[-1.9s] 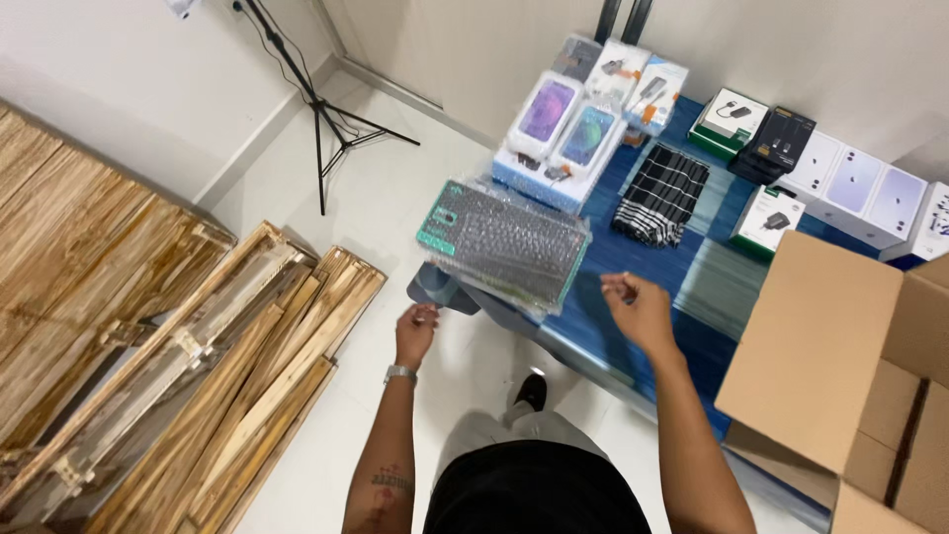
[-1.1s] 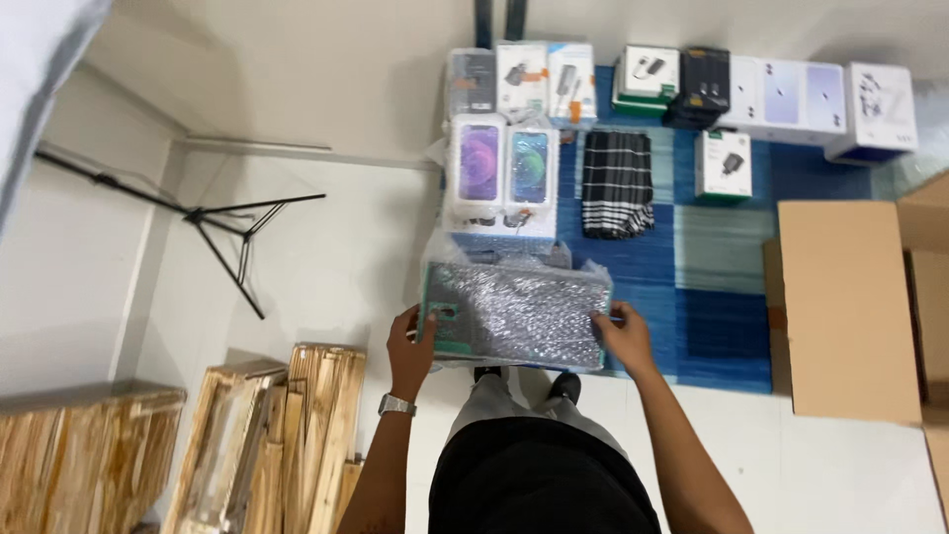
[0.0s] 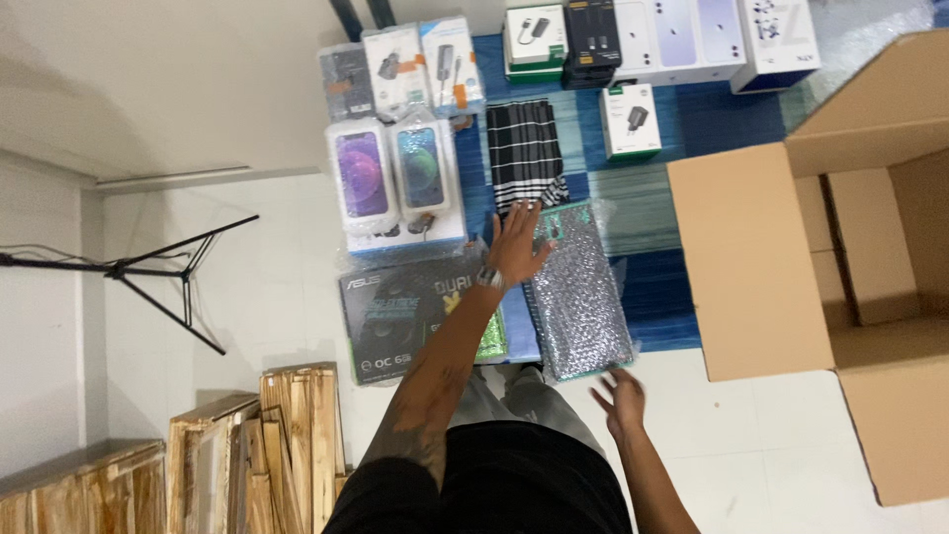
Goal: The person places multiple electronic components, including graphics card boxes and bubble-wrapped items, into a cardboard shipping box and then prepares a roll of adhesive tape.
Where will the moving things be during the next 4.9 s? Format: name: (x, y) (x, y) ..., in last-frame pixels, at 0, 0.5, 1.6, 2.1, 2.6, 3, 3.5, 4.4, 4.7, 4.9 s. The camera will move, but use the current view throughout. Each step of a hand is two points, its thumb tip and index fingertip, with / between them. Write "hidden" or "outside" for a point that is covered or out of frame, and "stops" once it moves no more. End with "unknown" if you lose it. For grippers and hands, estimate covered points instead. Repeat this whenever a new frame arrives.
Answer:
bubble-wrapped ASUS graphics card box: (418, 314) (398, 321) (428, 366) (497, 395) (725, 381) outside outside outside outside outside
left hand: (553, 242)/(540, 202) (356, 324)/(339, 319) (358, 372)/(345, 355) (398, 381)/(386, 363) (470, 300)/(479, 270) (717, 275)/(711, 233) (890, 262)/(847, 227) (870, 242)/(793, 228) (777, 234)/(720, 238) (781, 226)/(725, 230)
right hand: (609, 364)/(611, 363) (483, 311)/(506, 298) (508, 340)/(514, 322) (566, 370)/(573, 349) (765, 356)/(786, 316) outside outside outside (874, 242)/(865, 243) (861, 244)/(851, 241)

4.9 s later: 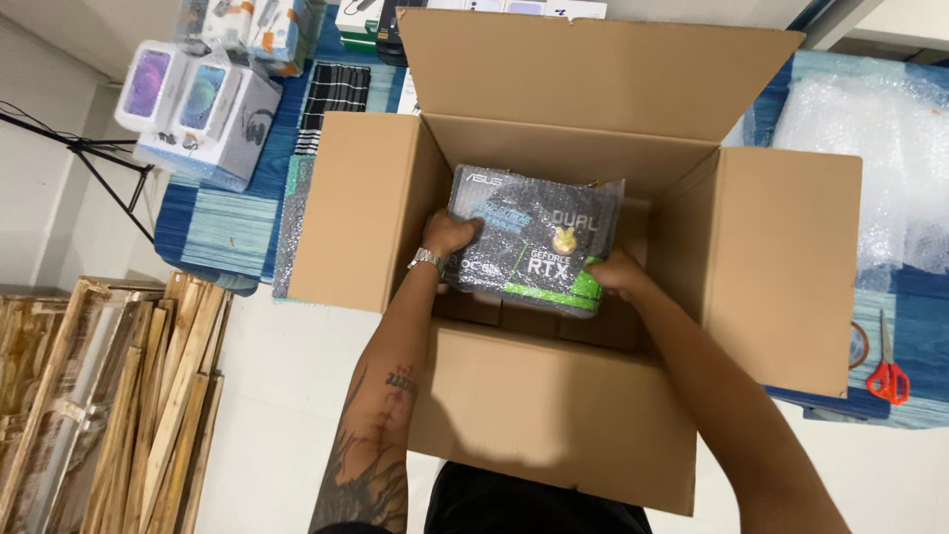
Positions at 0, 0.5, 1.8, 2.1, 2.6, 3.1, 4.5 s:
bubble-wrapped ASUS graphics card box: (531, 239) (521, 239) (539, 221) (533, 186) (537, 180) (529, 176) (517, 174)
left hand: (483, 225)/(458, 223) (493, 218)/(450, 220) (464, 174)/(448, 190) (444, 142)/(426, 168) (457, 161)/(430, 180) (488, 193)/(437, 158) (489, 206)/(469, 158)
right hand: (574, 270)/(587, 271) (556, 263)/(585, 247) (623, 249)/(631, 231) (625, 226)/(618, 213) (623, 210)/(619, 204) (610, 192)/(644, 151) (588, 182)/(591, 171)

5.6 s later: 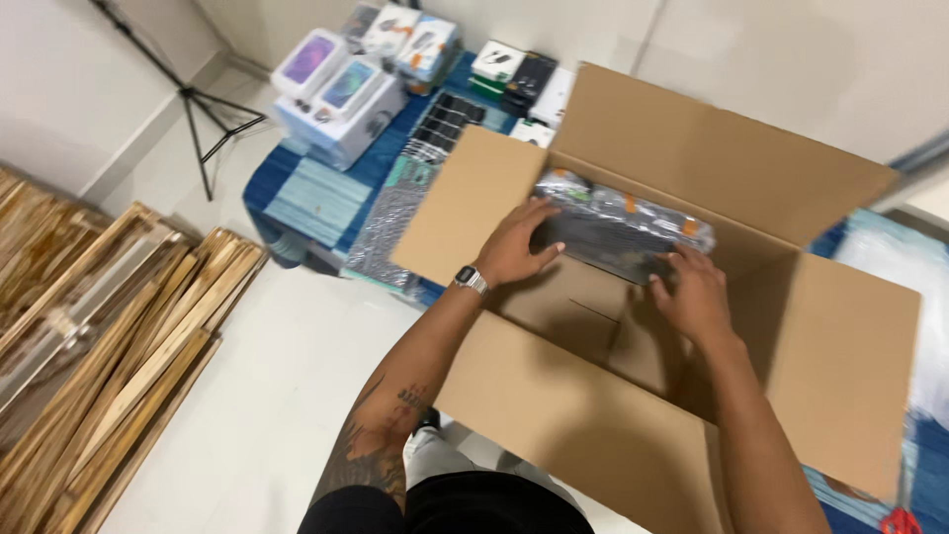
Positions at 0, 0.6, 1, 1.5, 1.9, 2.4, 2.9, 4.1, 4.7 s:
bubble-wrapped keyboard box with teal edges: (389, 225) (389, 225) (389, 225) (414, 229) (418, 233) (387, 205) (327, 69) (650, 293) (597, 342)
left hand: (563, 248)/(561, 209) (318, 251)/(321, 246) (355, 247)/(355, 241) (406, 206)/(405, 185) (427, 195)/(440, 167) (402, 141)/(397, 130) outside (564, 243)/(519, 240) (523, 320)/(522, 318)
right hand: (655, 282)/(658, 258) (392, 263)/(389, 238) (349, 264)/(382, 242) (411, 289)/(448, 293) (413, 280)/(437, 307) (391, 267)/(417, 291) (377, 206)/(420, 207) (737, 383)/(760, 339) (651, 399)/(654, 360)

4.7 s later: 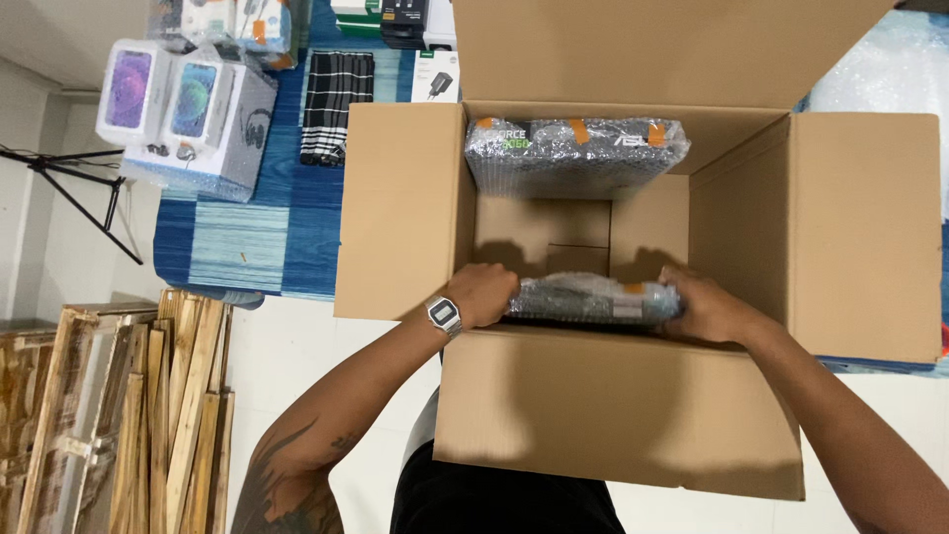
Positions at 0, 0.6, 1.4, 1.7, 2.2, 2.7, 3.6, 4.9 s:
bubble-wrapped keyboard box with teal edges: (590, 301) (589, 292) (567, 256) (565, 248) (568, 246) (567, 251) (560, 239) (583, 302)
left hand: (505, 306)/(502, 303) (520, 275)/(531, 263) (514, 260)/(512, 240) (499, 251)/(495, 232) (541, 260)/(509, 216) (531, 254)/(511, 216) (511, 228)/(518, 201) (528, 302)/(508, 289)
right hand: (663, 328)/(654, 286) (658, 308)/(658, 275) (621, 238)/(649, 211) (618, 236)/(650, 210) (639, 237)/(650, 209) (629, 242)/(648, 204) (618, 258)/(644, 197) (646, 315)/(651, 297)

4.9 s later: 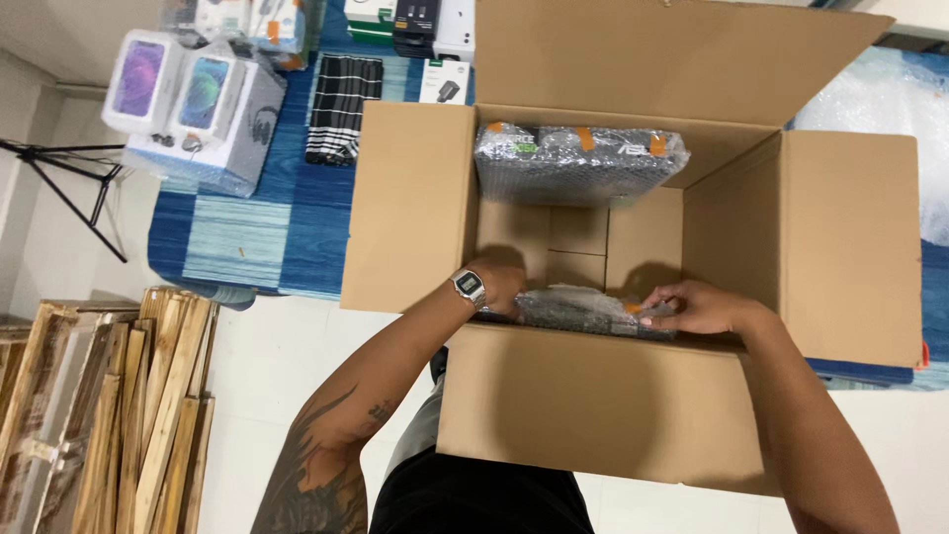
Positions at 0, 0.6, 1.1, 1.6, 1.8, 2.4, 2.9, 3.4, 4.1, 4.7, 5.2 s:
wrapped purple phone box: (141, 79) (141, 79) (141, 79) (141, 79) (141, 79) (137, 86) (146, 87) (146, 89) (161, 90) (309, 116) (317, 127)
wrapped blue-green phone box: (205, 92) (205, 92) (205, 92) (205, 92) (205, 92) (224, 103) (243, 114) (230, 111) (265, 115) (384, 155) (365, 153)
left hand: (527, 311)/(507, 298) (522, 285)/(517, 289) (503, 269)/(502, 259) (163, 209)/(160, 205) (146, 170)/(146, 165) (119, 121)/(105, 117) (150, 112)/(141, 116) (144, 107)/(146, 110) (162, 106)/(164, 103) (307, 126)/(301, 128) (271, 143)/(274, 124)
right hand: (642, 327)/(646, 310) (616, 325)/(613, 283) (539, 283)/(541, 246) (279, 237)/(291, 202) (255, 188)/(268, 159) (246, 128)/(268, 109) (252, 118)/(279, 116) (237, 115)/(265, 114) (272, 118)/(294, 111) (391, 154)/(409, 152) (369, 138)/(382, 117)

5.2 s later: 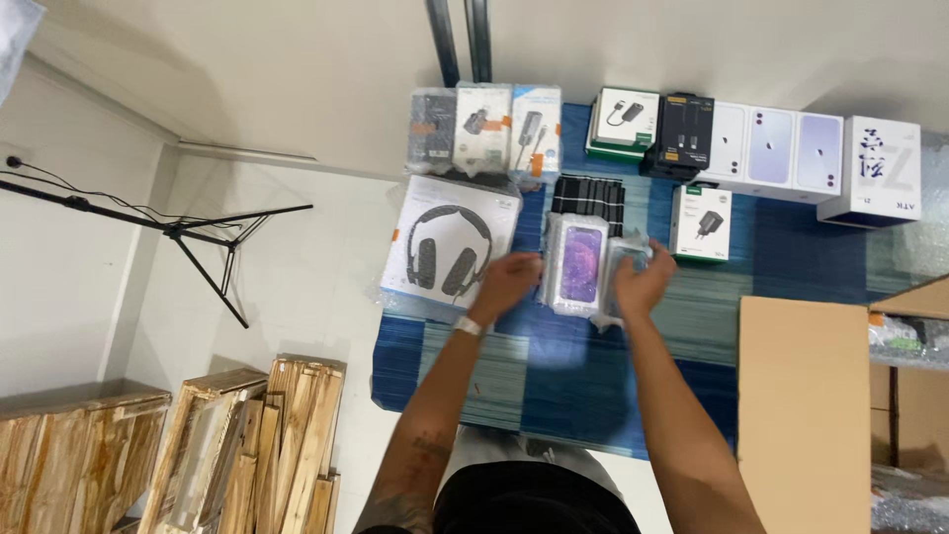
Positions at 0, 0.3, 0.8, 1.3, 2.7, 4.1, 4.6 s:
bubble-wrapped white headphone box: (449, 245) (462, 251) (451, 262) (492, 245) outside outside outside
left hand: (544, 275)/(542, 252) (418, 242)/(395, 231) (408, 261)/(408, 260) (415, 239)/(426, 228) outside outside/(888, 370) (930, 389)/(843, 362)
right hand: (627, 260)/(650, 242) (505, 254)/(528, 243) (495, 270)/(526, 263) (548, 262)/(580, 240) outside outside outside

